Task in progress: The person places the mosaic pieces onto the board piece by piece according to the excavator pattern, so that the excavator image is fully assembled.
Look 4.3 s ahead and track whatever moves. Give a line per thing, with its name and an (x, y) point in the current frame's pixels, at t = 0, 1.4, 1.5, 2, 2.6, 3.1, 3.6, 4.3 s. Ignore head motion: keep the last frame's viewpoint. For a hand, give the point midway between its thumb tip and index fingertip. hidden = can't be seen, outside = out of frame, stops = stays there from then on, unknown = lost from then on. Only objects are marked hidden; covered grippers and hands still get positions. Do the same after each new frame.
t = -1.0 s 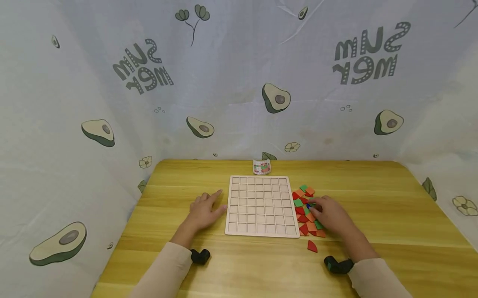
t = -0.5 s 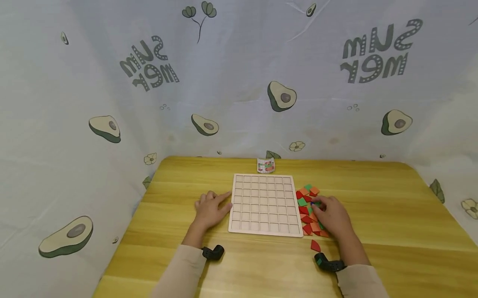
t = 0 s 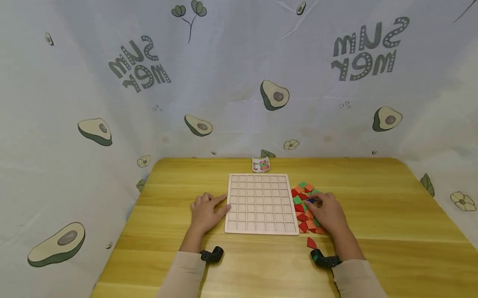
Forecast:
blue quarter-circle tile: (311, 200) (301, 197) (293, 198) (286, 195) stops
right hand: (317, 203) (308, 201) (301, 200) (295, 196) (294, 197) (297, 196) (311, 191) (313, 194)

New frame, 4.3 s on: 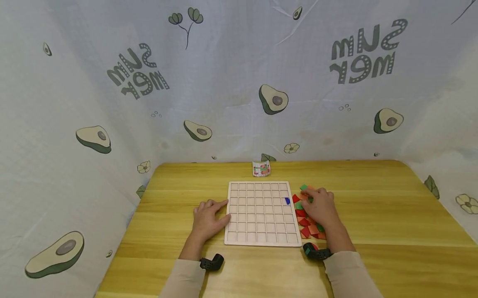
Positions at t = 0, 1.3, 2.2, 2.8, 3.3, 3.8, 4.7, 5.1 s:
orange square tile: (305, 196) (289, 210) stops
red quarter-circle tile: hidden hidden hidden hidden (301, 211) (303, 208) (290, 217) (288, 218)
right hand: (314, 198) (298, 212) (308, 206) (314, 212) (313, 210) (314, 212) (302, 223) (301, 223)

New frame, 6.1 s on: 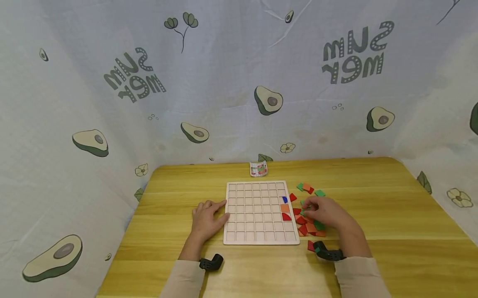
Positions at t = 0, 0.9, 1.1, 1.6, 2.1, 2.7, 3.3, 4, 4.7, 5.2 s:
red quarter-circle tile: (301, 220) (299, 216) (293, 219) (287, 226) stops
orange square tile: hidden hidden hidden hidden (311, 216) (311, 216) (293, 218) (278, 225) stops
right hand: (313, 215) (307, 222) (301, 226) (299, 228) (318, 214) (322, 219) (305, 224) (289, 230) (320, 219) (322, 231)

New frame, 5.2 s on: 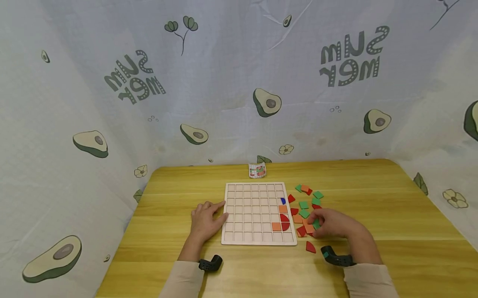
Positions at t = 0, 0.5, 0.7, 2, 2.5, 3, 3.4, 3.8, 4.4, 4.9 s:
orange square tile: (309, 228) (306, 220) (301, 217) (276, 217) stops
right hand: (320, 232) (317, 225) (311, 222) (287, 221) (287, 221) (293, 218) (301, 215) (314, 214) (298, 215) (286, 219)

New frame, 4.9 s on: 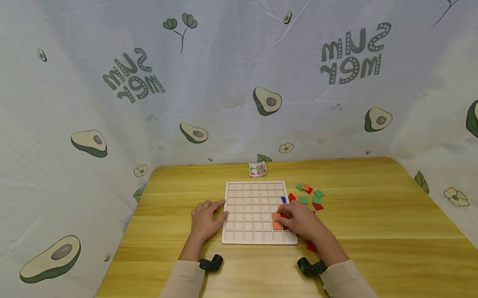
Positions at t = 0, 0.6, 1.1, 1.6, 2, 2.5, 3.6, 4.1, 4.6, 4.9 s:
green square tile: (303, 207) (303, 207) (303, 207) (303, 206) (303, 205) (294, 203) (279, 207) stops
right hand: (286, 218) (290, 214) (314, 206) (315, 211) (316, 210) (306, 209) (291, 212) stops

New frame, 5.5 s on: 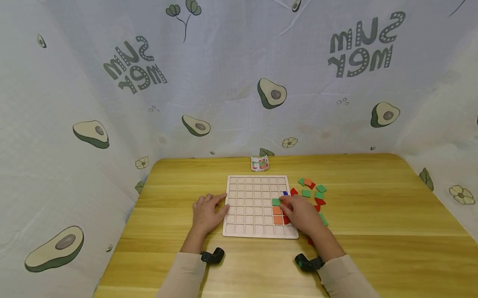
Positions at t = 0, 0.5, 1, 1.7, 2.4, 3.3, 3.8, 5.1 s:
green square tile: (306, 194) (306, 194) (306, 194) (306, 194) (306, 193) (304, 197) (281, 205) (275, 195)
right hand: (289, 205) (287, 205) (291, 205) (318, 203) (315, 199) (315, 201) (291, 208) (292, 196)

